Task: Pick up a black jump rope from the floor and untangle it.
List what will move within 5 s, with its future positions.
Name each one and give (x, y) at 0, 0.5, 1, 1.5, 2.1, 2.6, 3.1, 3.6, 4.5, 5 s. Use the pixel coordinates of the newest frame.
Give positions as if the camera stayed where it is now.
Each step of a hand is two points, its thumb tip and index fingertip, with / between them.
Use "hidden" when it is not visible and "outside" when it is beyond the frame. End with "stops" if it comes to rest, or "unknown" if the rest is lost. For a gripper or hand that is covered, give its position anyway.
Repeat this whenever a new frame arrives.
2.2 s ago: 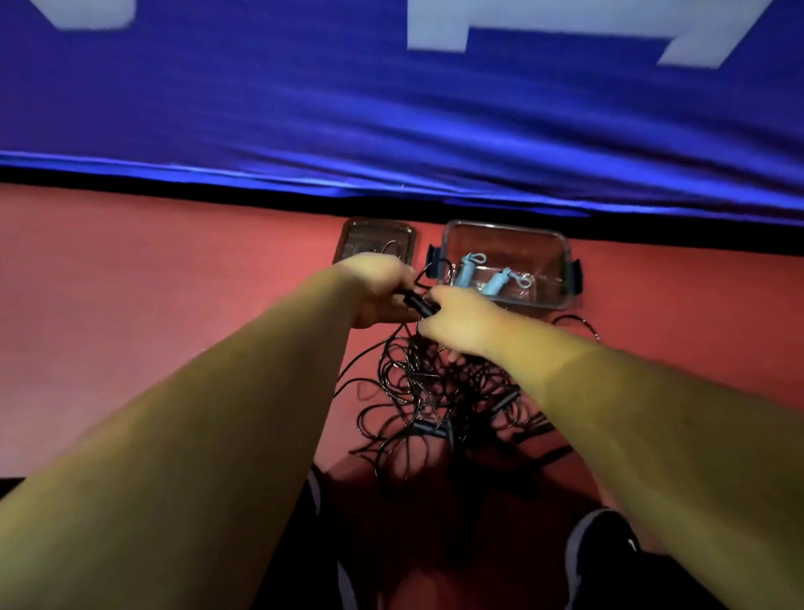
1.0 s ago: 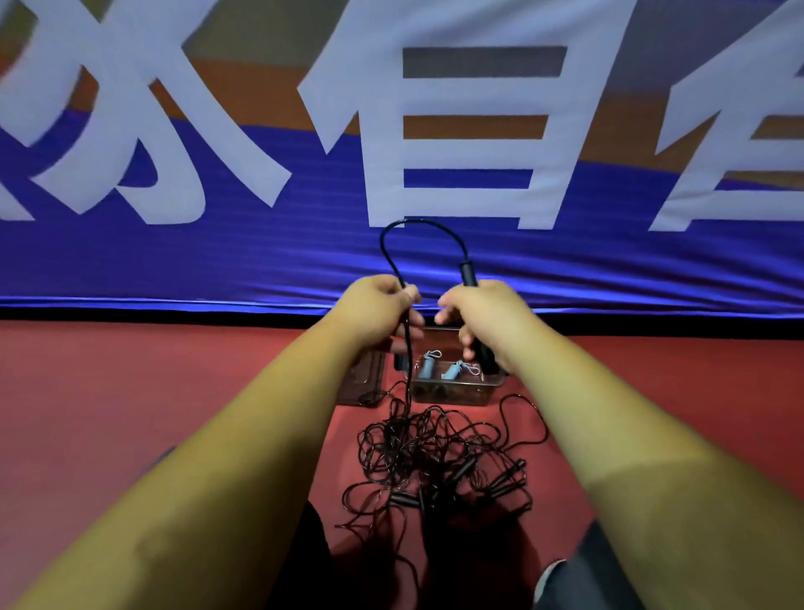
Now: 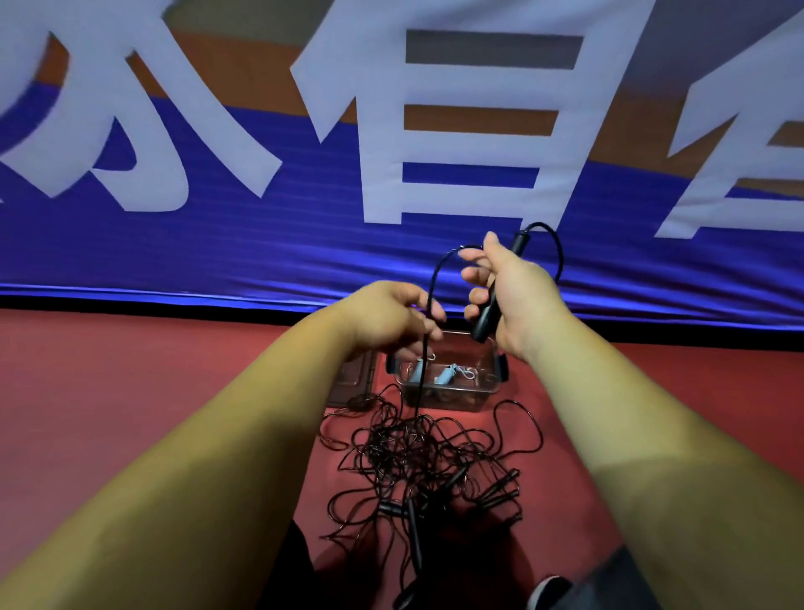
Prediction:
black jump rope: (492, 306) (454, 303) (489, 300) (470, 353) (499, 291) (479, 359) (494, 302) (496, 343) (495, 306) (480, 343)
left hand: (425, 324)/(438, 320) (385, 249)/(394, 251) (423, 347)/(439, 347) (396, 240)/(399, 243) (445, 360)/(455, 365) (382, 245)/(393, 250) (432, 352)/(456, 342) (423, 248)/(437, 250) (448, 340)/(450, 348) (382, 254)/(396, 256)
right hand: (487, 235)/(458, 255) (408, 309)/(418, 308) (461, 249)/(460, 254) (420, 329)/(405, 341) (485, 237)/(469, 241) (428, 329)/(414, 342) (467, 259)/(458, 259) (454, 315)/(438, 322) (479, 249)/(464, 259) (429, 310)/(419, 317)

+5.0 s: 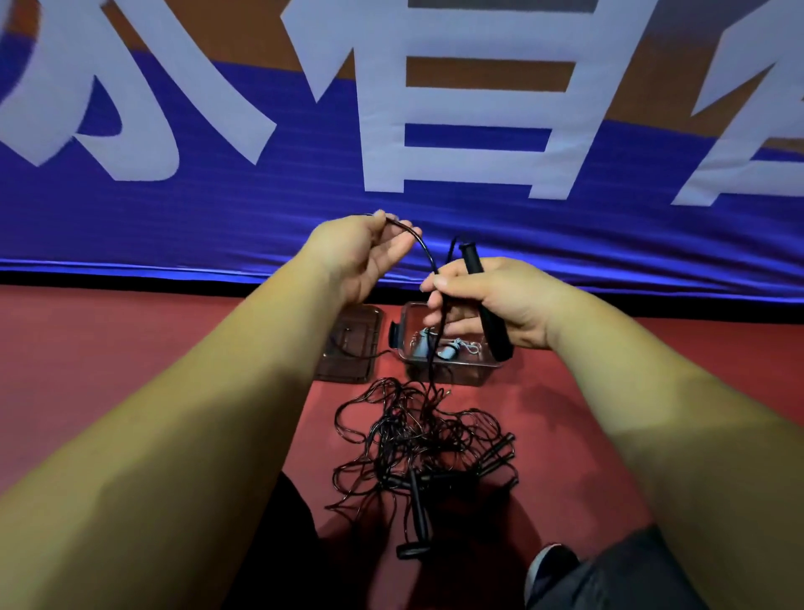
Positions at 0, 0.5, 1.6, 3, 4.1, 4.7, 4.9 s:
black jump rope: (487, 314) (507, 275) (511, 270) (479, 329) (513, 277) (488, 326) (493, 298)
left hand: (384, 220)/(399, 223) (443, 318)/(453, 332) (438, 329)/(450, 328) (418, 237)/(420, 233) (451, 352)/(469, 358) (374, 214)/(389, 224) (398, 291)/(421, 297)
right hand: (434, 280)/(423, 287) (490, 220)/(474, 222) (493, 219)/(482, 217) (435, 300)/(432, 305) (503, 224)/(487, 220) (439, 283)/(426, 302) (458, 249)/(444, 264)

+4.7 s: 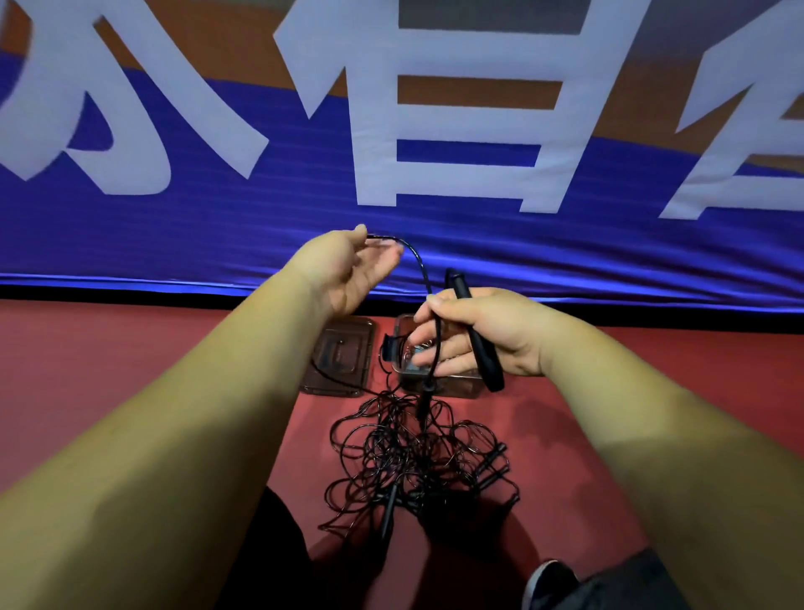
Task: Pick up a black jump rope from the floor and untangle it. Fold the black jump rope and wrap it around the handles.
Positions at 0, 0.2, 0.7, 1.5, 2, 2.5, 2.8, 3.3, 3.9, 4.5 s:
black jump rope: (480, 342) (484, 314) (500, 310) (460, 342) (464, 352) (452, 301) (450, 285) (449, 278) (471, 253) (493, 228)
left hand: (365, 231)/(380, 241) (390, 307)/(413, 313) (452, 341)/(453, 346) (435, 271)/(430, 282) (422, 315)/(444, 292) (414, 278)/(437, 275) (410, 262)/(427, 261) (404, 251)/(418, 251) (420, 316)/(434, 303) (438, 312)/(424, 321)
right hand: (430, 300)/(418, 319) (449, 265)/(435, 281) (482, 258)/(464, 271) (422, 298)/(420, 326) (417, 355)/(431, 358) (435, 326)/(444, 317) (448, 306)/(458, 312) (448, 303)/(447, 287) (474, 278)/(465, 274) (481, 257)/(470, 251)

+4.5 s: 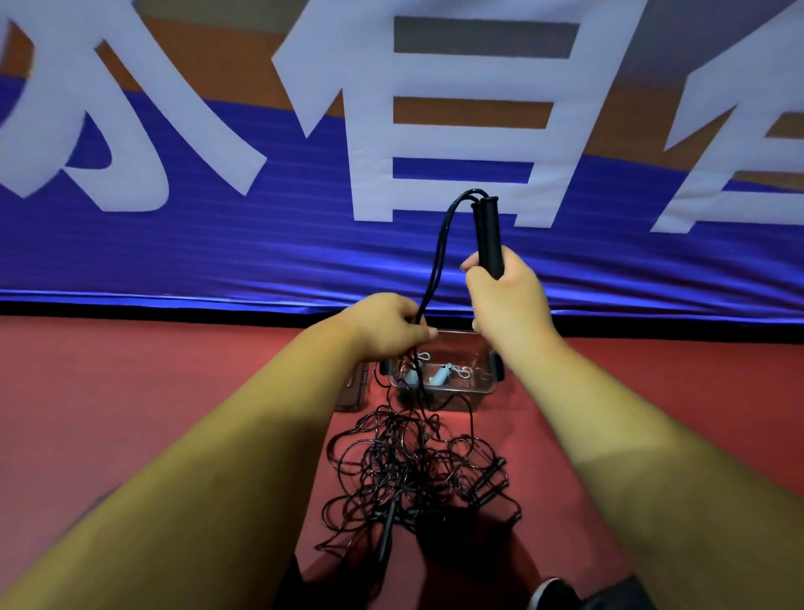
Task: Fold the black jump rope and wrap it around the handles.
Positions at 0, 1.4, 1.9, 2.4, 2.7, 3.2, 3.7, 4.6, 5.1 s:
black jump rope: (489, 247) (458, 279) (453, 281) (453, 279) (453, 279) (469, 269) (514, 244) (496, 248) (496, 246)
left hand: (435, 329)/(422, 338) (427, 248)/(439, 253) (440, 244)/(440, 253) (434, 244)/(429, 251) (433, 249)/(424, 258) (418, 257)/(427, 265) (472, 377)/(475, 389) (406, 335)/(392, 354) (462, 382)/(479, 375)
right hand: (477, 275)/(466, 269) (441, 307)/(435, 304) (418, 311)/(431, 300) (423, 310)/(429, 312) (429, 322)/(427, 308) (435, 289)/(435, 293) (479, 250)/(478, 253) (469, 262)/(467, 259) (464, 256)/(463, 255)

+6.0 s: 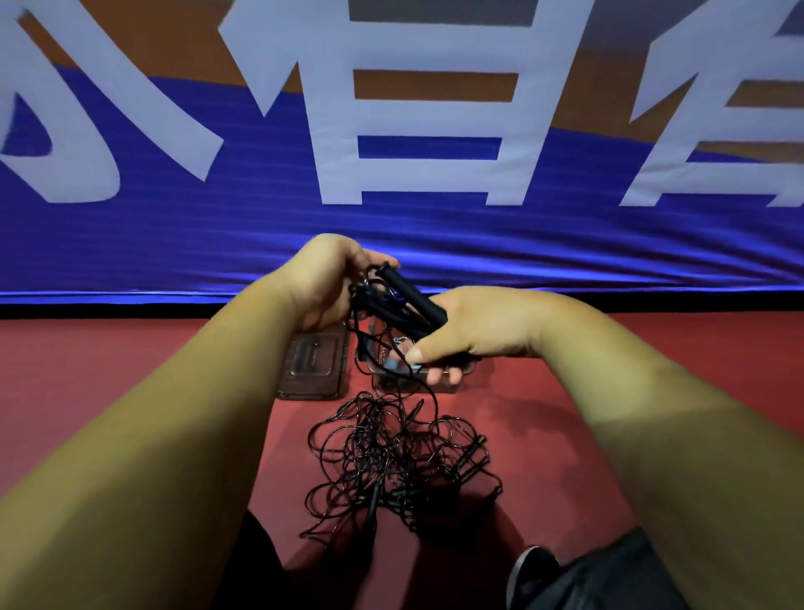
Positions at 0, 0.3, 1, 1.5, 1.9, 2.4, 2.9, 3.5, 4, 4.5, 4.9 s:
black jump rope: (407, 308) (397, 365) (446, 282) (462, 246) (498, 225) (483, 240) (421, 273) (410, 275) (411, 272) (448, 265) (416, 253)
left hand: (370, 266)/(401, 273) (419, 302)/(444, 303) (413, 349)/(407, 356) (425, 319)/(409, 316) (402, 296)/(400, 286) (380, 312)/(394, 316) (437, 246)/(426, 282) (431, 250)/(415, 267) (428, 237)/(416, 270) (422, 305)/(431, 331) (418, 319)/(422, 345)
right hand: (412, 357)/(414, 351) (420, 415)/(432, 414) (454, 321)/(447, 335) (456, 279)/(448, 286) (474, 253)/(470, 254) (466, 268)/(464, 268) (439, 295)/(445, 284) (382, 314)/(385, 303) (403, 304)/(408, 305) (449, 304)/(445, 304) (411, 266)/(421, 282)

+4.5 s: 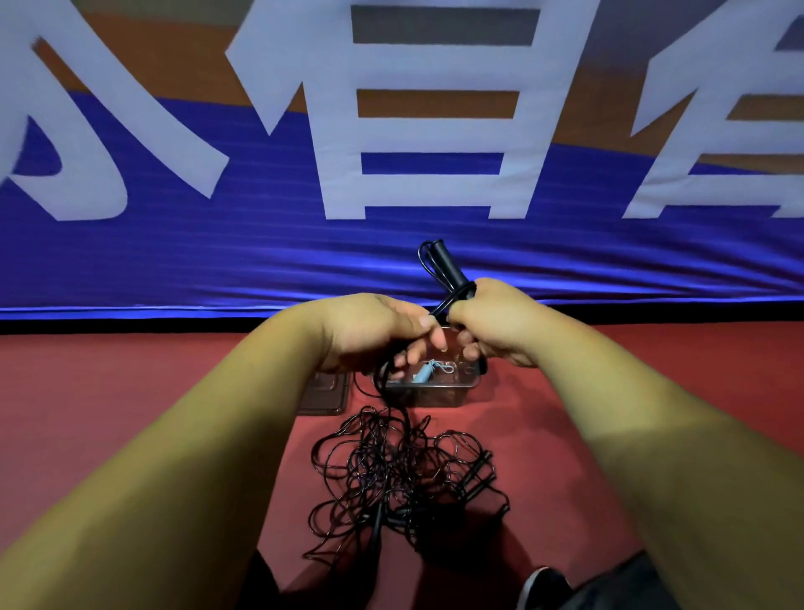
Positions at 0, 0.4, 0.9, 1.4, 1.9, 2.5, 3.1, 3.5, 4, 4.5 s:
black jump rope: (454, 282) (421, 270) (396, 390) (435, 346) (417, 361) (424, 344) (438, 330) (429, 299) (444, 291) (426, 285)
left hand: (427, 322)/(437, 349) (424, 336)/(428, 362) (389, 367)/(410, 364) (417, 353)/(428, 341) (425, 337)/(417, 350) (405, 332)/(432, 328) (416, 343)/(419, 327) (418, 309)/(421, 342) (411, 347)/(414, 337) (407, 356)/(397, 341)
right hand: (454, 321)/(451, 320) (416, 283)/(426, 298) (423, 418)/(443, 428) (451, 369)/(453, 382) (433, 382)/(449, 390) (436, 366)/(439, 372) (439, 347)/(443, 358) (433, 319)/(439, 330) (437, 317)/(444, 318) (403, 296)/(418, 313)

